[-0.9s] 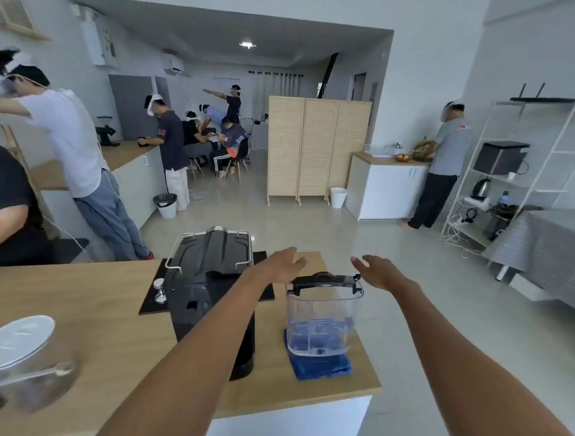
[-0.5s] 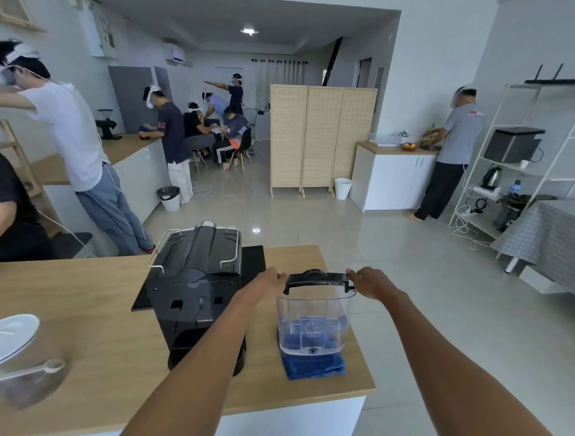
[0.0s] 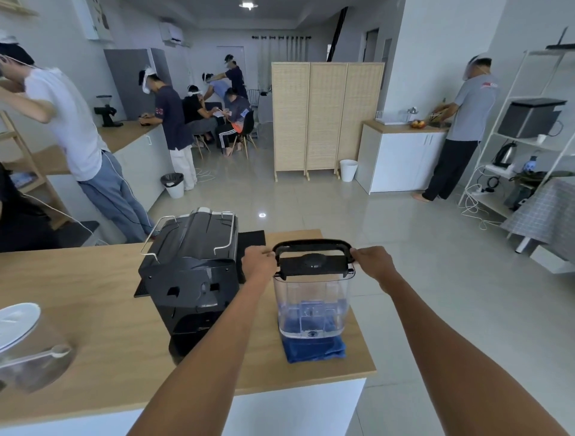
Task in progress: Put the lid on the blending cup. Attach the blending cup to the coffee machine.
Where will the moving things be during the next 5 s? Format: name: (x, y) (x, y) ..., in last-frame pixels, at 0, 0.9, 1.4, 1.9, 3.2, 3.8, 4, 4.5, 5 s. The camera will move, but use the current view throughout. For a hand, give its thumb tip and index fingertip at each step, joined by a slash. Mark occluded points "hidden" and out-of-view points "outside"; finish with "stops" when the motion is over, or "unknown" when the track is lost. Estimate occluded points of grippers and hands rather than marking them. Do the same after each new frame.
clear plastic cup with black hinged lid: (313, 296) (313, 300) (312, 301) (312, 302) (313, 299) (313, 298) (312, 298) (313, 297) (298, 288)
left hand: (269, 256)/(274, 253) (282, 257)/(281, 264) (286, 277)/(287, 271) (292, 285)/(286, 259) (296, 278)/(288, 255) (300, 292)/(283, 256) (299, 299)/(279, 261) (300, 301)/(280, 261) (277, 297)/(260, 246)
right hand: (354, 249)/(357, 266) (361, 263)/(349, 255) (344, 275)/(341, 263) (338, 287)/(338, 266) (335, 280)/(338, 254) (332, 293)/(343, 259) (332, 303)/(344, 260) (333, 303)/(343, 260) (320, 294)/(333, 242)

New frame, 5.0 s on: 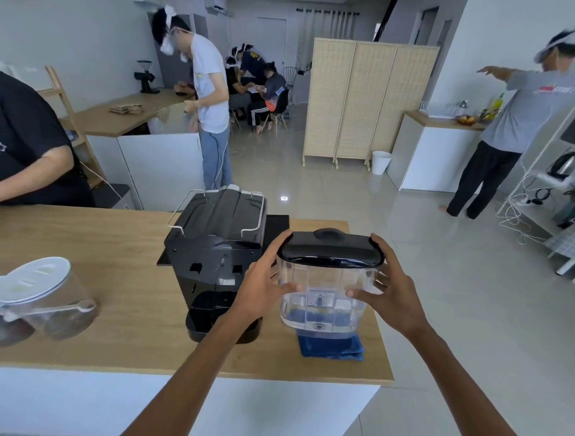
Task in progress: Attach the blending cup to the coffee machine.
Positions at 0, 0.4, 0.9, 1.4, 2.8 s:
clear plastic cup with black hinged lid: (325, 284) (266, 283) (205, 275) (198, 271) (202, 288)
left hand: (303, 290)/(290, 234) (242, 290)/(224, 232) (182, 280)/(157, 229) (173, 272)/(149, 230) (176, 284)/(154, 250)
right hand: (349, 294)/(371, 240) (290, 294)/(314, 234) (232, 283)/(265, 228) (221, 275)/(255, 227) (224, 288)/(257, 247)

